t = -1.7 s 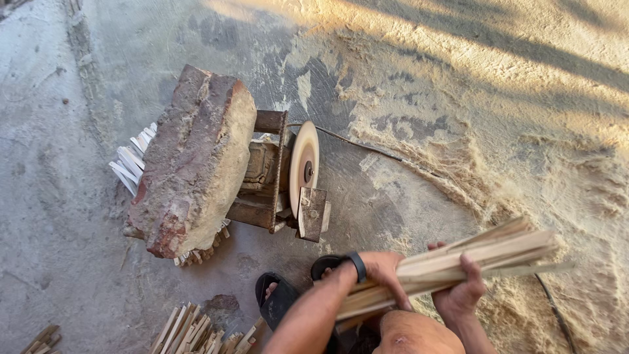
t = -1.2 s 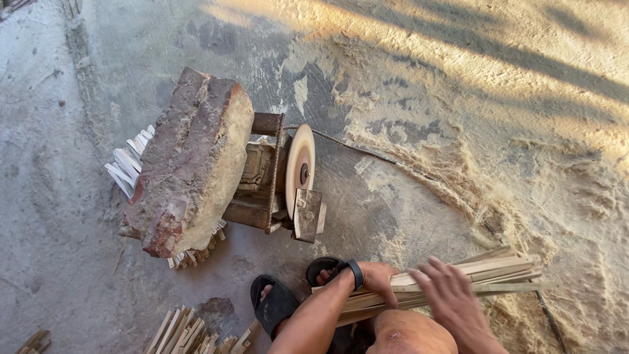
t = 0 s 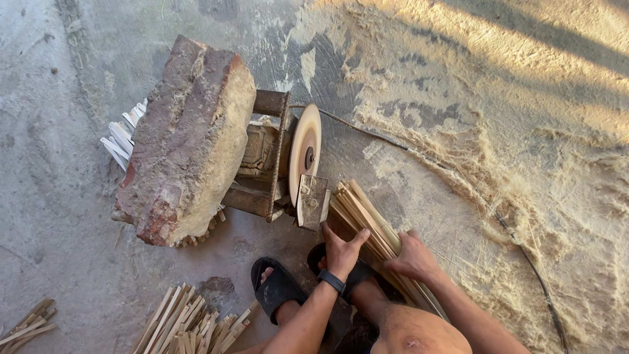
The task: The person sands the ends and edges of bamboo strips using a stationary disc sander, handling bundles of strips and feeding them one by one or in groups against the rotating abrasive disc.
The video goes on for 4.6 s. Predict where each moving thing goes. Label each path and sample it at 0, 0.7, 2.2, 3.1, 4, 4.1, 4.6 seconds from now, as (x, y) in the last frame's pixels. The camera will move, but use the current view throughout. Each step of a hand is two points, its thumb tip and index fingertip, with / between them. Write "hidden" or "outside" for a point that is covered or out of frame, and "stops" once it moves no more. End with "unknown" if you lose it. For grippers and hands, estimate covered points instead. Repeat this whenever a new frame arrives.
bundle of bamboo strips: (393, 251) (400, 246) (577, 193) (381, 246) (377, 252) stops
small bunch of pale bamboo strips: hidden hidden (407, 266) (440, 243) stops
left hand: (366, 229)/(322, 219) (387, 243)/(386, 225) (399, 265)/(385, 238) (365, 209)/(373, 206) (348, 196)/(357, 204) (343, 201)/(347, 201) (348, 198)/(349, 204)
right hand: (385, 266)/(400, 234) (406, 241)/(414, 242) (485, 188)/(514, 171) (376, 261)/(397, 243) (342, 185)/(338, 186) (340, 187)/(337, 189) (344, 181)/(347, 175)

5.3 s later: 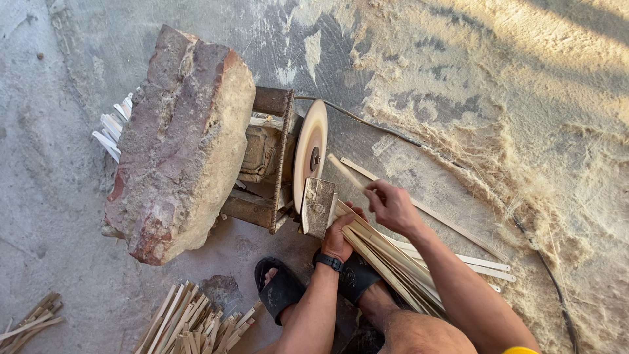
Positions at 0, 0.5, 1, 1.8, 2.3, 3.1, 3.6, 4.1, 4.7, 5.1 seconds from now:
bundle of bamboo strips: (391, 265) (381, 262) (385, 262) (389, 265) (381, 263) (389, 268) (379, 263) stops
bamboo strip: (391, 214) (377, 223) (381, 220) (429, 188) stops
bamboo strip: hidden hidden hidden (401, 246) (376, 225) (430, 218) stops
bamboo strip: hidden hidden hidden hidden hidden (393, 248) (370, 227) (379, 220) (419, 217) (419, 217)
right hand: (369, 196)/(367, 196) (351, 202)/(349, 197) (356, 192)/(354, 191) (369, 218)/(366, 218) (348, 198)/(345, 194) (364, 226)/(369, 222) (344, 196)/(340, 197) (347, 192)/(350, 178) (362, 200)/(358, 199) (351, 198)/(349, 198)

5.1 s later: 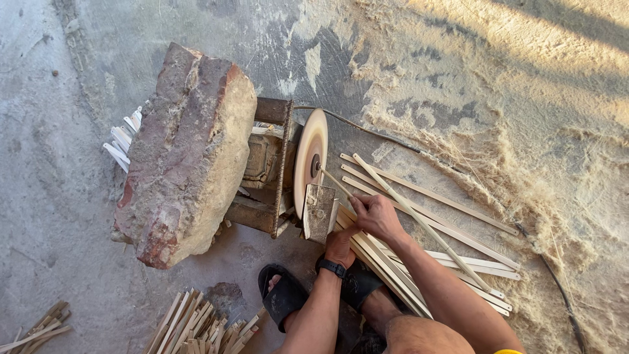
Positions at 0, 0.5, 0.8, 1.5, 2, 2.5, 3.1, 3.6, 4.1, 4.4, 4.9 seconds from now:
bamboo strip: (422, 222) (421, 217) (433, 208) (442, 202) stops
bamboo strip: (385, 226) (413, 215) (430, 210) (441, 209) stops
bamboo strip: hidden hidden hidden (380, 230) (388, 221) (428, 215) stops
bamboo strip: hidden hidden hidden hidden hidden (396, 257) (374, 230) (388, 223) (422, 231) stops
bamboo strip: hidden hidden hidden hidden hidden hidden hidden hidden (401, 242) (378, 229) (383, 224)
right hand: (353, 204)/(352, 204) (373, 204)/(386, 178) (412, 196)/(403, 183) (355, 203)/(353, 201) (355, 197)/(360, 188) (374, 219)/(379, 208) (347, 201)/(345, 197) (352, 196)/(352, 186) (372, 222)/(370, 221) (349, 196)/(347, 193) (348, 192)/(350, 183)

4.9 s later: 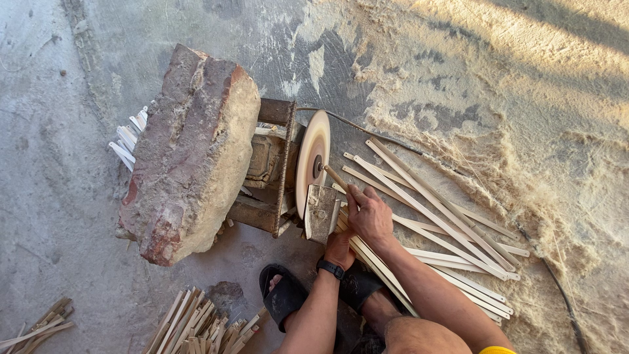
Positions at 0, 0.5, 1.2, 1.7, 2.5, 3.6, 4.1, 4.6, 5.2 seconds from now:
bamboo strip: (383, 226) (424, 229) (424, 229) (424, 229) hidden hidden hidden hidden hidden
bamboo strip: hidden (394, 258) (382, 227) (416, 230) (417, 232) (417, 232) (417, 232) hidden hidden
bamboo strip: hidden hidden hidden hidden hidden hidden hidden (397, 257) (377, 230)
right hand: (348, 195)/(350, 185) (368, 231)/(373, 233) (351, 195)/(351, 196) (366, 208)/(373, 196) (346, 194)/(347, 195) (341, 199)/(336, 200) (343, 195)/(344, 186) (366, 227)/(368, 231) (339, 195)/(338, 196)

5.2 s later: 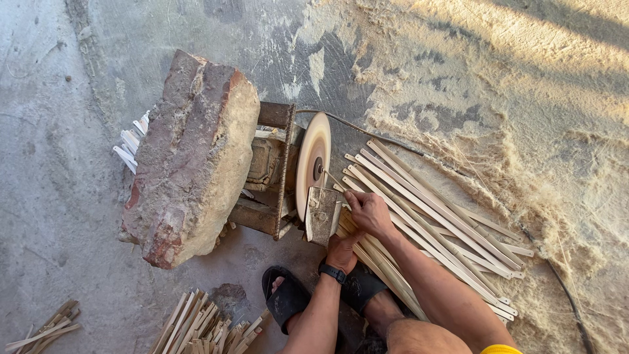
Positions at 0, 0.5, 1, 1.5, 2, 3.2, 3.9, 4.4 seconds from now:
bamboo strip: (383, 230) (406, 228) hidden hidden hidden hidden hidden hidden
bamboo strip: hidden hidden hidden hidden (396, 257) (412, 226) hidden hidden
bamboo strip: hidden hidden hidden hidden hidden hidden (383, 231) (411, 227)
right hand: (345, 194)/(344, 194) (357, 194)/(361, 185) (354, 199)/(349, 201) (350, 191)/(352, 183) (367, 226)/(375, 227) (363, 201)/(369, 190) (351, 196)/(348, 194) (360, 193)/(362, 180)

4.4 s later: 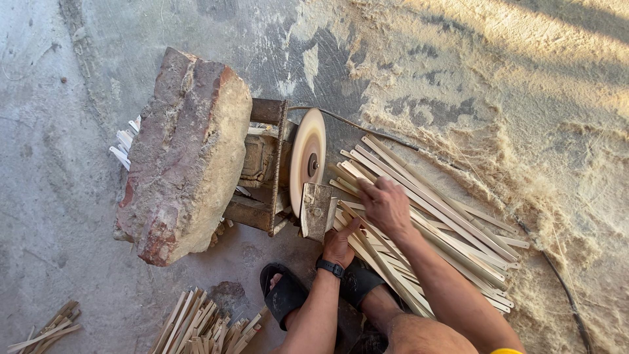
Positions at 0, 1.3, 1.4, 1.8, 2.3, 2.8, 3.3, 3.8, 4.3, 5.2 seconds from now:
bamboo strip: hidden (397, 224) (413, 226) hidden hidden hidden hidden hidden hidden hidden
bamboo strip: hidden hidden hidden hidden hidden (391, 254) (377, 228) (384, 226) (427, 214) (427, 214)
bamboo strip: hidden hidden hidden hidden hidden hidden hidden hidden (394, 251) (384, 226)
left hand: (358, 222)/(355, 214) (356, 225)/(350, 211) (356, 223)/(354, 214) (355, 230)/(358, 219) (361, 229)/(360, 218) (355, 224)/(355, 215) (358, 239)/(362, 222) (367, 229)/(362, 224) (352, 219)/(354, 219) (359, 229)/(354, 213)
right hand: (357, 191)/(359, 178) (354, 197)/(356, 190) (363, 203)/(369, 191) (356, 199)/(353, 202) (345, 193)/(347, 192) (357, 211)/(363, 200) (350, 197)/(343, 200) (347, 193)/(349, 185) (367, 227)/(369, 232) (347, 191)/(348, 183)

